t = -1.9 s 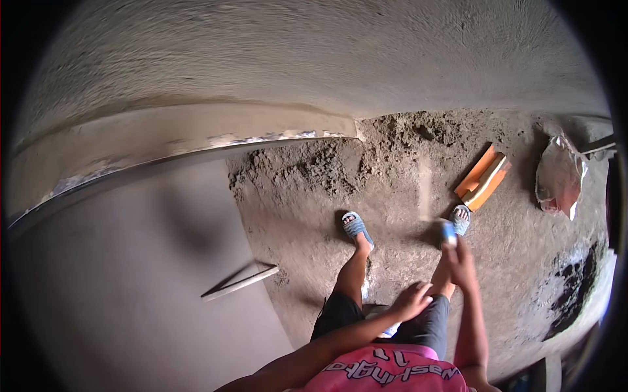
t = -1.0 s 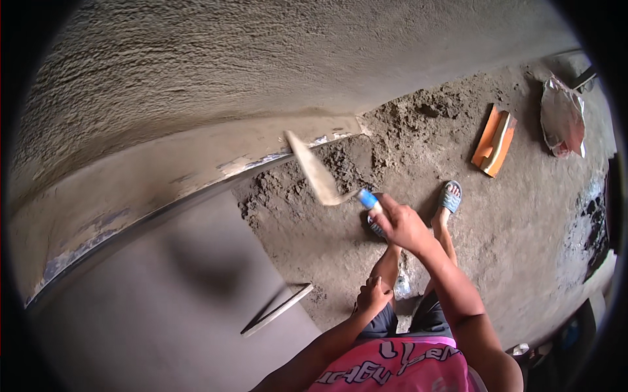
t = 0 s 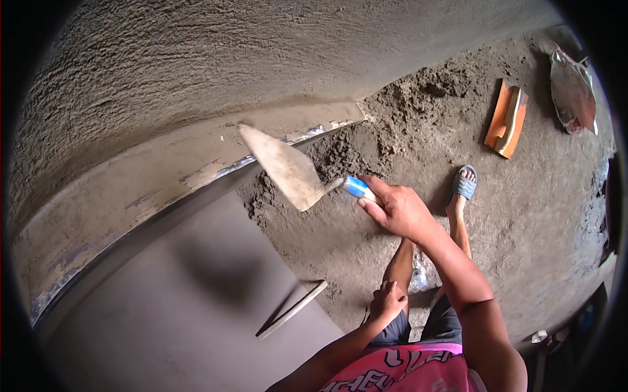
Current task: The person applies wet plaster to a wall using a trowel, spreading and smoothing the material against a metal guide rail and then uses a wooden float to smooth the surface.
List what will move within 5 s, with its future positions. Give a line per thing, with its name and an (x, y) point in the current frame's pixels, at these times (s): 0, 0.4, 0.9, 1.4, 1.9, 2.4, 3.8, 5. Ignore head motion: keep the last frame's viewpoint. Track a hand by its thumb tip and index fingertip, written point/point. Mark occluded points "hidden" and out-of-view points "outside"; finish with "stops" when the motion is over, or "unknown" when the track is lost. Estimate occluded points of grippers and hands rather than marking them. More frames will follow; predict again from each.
pointed steel trowel with blue-collared wooden handle: (291, 175) (282, 183) (293, 176) (316, 163) (348, 146) (323, 150) (358, 133) (375, 129)
right hand: (363, 202)/(365, 182) (361, 208)/(363, 186) (365, 208)/(366, 185) (375, 197)/(379, 183) (384, 175)/(390, 167) (372, 179)/(378, 169) (386, 151)/(391, 148) (394, 145)/(402, 148)

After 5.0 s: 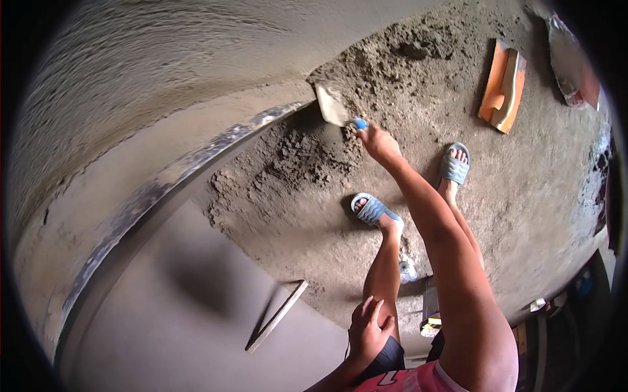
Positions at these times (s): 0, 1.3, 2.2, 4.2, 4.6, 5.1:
pointed steel trowel with blue-collared wooden handle: (333, 109) (355, 100) (185, 58) (342, 59) (321, 59) (247, 54)
left hand: (392, 318)/(381, 301) (396, 317)/(387, 302) (406, 302)/(397, 289) (411, 320)/(402, 303) (411, 316)/(402, 303) (411, 297)/(402, 285)
right hand: (361, 127)/(371, 128) (377, 128)/(384, 138) (338, 75)/(305, 15) (383, 62)/(368, 51) (374, 65)/(367, 50) (376, 72)/(358, 32)

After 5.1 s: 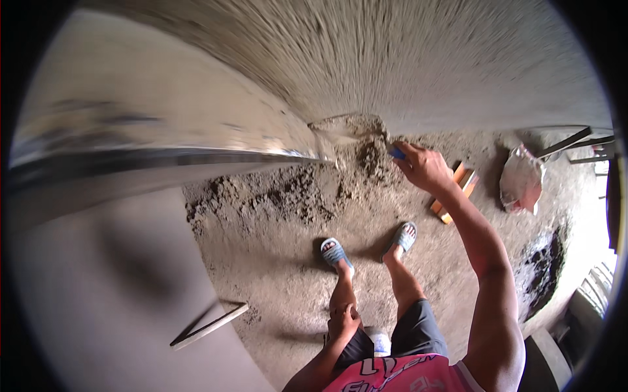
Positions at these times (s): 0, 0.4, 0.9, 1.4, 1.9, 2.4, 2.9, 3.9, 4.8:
pointed steel trowel with blue-collared wooden handle: (355, 126) (359, 76) hidden hidden hidden (203, 229) hidden hidden (256, 201)
left hand: (358, 313)/(352, 304) (329, 305)/(321, 297) (298, 309)/(288, 301) (183, 309)/(134, 286) unknown
right hand: (397, 159)/(397, 143) (450, 152)/(448, 119) (564, 276)/(561, 174) unknown

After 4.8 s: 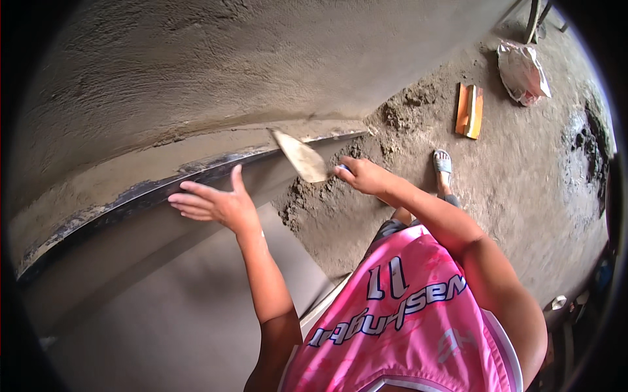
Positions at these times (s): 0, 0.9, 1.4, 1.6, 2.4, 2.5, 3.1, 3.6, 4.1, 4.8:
pointed steel trowel with blue-collared wooden handle: (305, 161) (283, 169) (299, 164) (292, 158) (297, 158) (310, 155) (316, 153) (325, 150) (331, 148) (318, 154)
left hand: (238, 164)/(180, 183) (257, 164)/(196, 185) (256, 165)/(197, 186) unknown
right hand: (335, 171)/(340, 170) (319, 173)/(325, 170) (334, 167)/(339, 167) (326, 162)/(331, 164) (328, 163)/(332, 163) (338, 159)/(341, 161) (342, 157)/(345, 158) (348, 154)/(351, 156) (352, 152)/(354, 154) (347, 157)/(349, 155)

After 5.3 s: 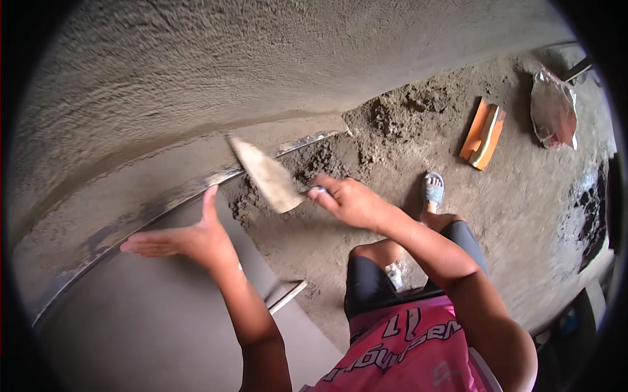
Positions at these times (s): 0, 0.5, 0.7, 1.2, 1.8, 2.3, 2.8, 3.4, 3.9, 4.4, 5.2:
pointed steel trowel with blue-collared wooden handle: (271, 180) (319, 151) (316, 155) (332, 148) (318, 153) (316, 151) (333, 141) (333, 135) (254, 169) (277, 151) (77, 110)
left hand: (215, 187)/(129, 238) (240, 158)/(157, 206) (237, 154)/(157, 202) (241, 153)/(161, 196) (239, 154)/(161, 197) (236, 155)/(159, 200) (239, 154)/(160, 195) (241, 155)/(165, 196) (230, 152)/(165, 182) (243, 154)/(165, 186) (248, 152)/(166, 182)
right hand: (314, 195)/(316, 190) (345, 161)/(344, 161) (345, 161)/(344, 159) (354, 156)/(354, 156) (343, 162)/(342, 160) (342, 159)/(342, 158) (351, 150)/(350, 150) (358, 150)/(359, 152) (300, 178)/(302, 170) (311, 160)/(316, 159) (180, 38)/outside

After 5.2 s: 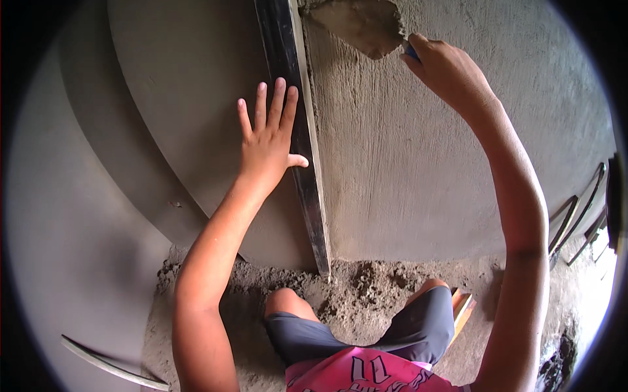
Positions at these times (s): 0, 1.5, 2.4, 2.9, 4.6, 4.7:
pointed steel trowel with blue-collared wooden handle: (365, 25) (377, 243) (373, 22) (324, 85) (237, 100) (207, 145)
left hand: (304, 165)/(291, 89) (306, 174)/(280, 109) unknown
right hand: (408, 57)/(421, 52) (409, 262)/(413, 252) (446, 50)/(431, 74) (265, 111)/(284, 122) (218, 139)/(184, 167) (195, 198)/(169, 228)

